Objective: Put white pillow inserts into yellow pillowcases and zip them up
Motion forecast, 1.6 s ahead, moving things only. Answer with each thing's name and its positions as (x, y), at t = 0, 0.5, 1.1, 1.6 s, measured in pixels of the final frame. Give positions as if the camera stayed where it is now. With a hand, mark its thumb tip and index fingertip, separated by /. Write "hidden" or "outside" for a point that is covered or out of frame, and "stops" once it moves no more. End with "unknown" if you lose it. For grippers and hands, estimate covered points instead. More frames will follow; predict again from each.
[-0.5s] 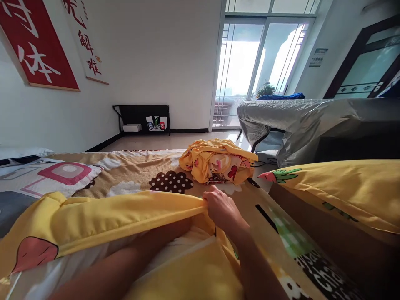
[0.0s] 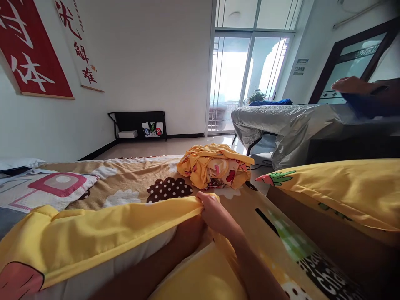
white pillow insert: (103, 274) (106, 272) (109, 268) (110, 271)
right hand: (207, 212)/(198, 208) (210, 203)/(205, 206) (205, 206)/(196, 202) (210, 212)/(202, 206)

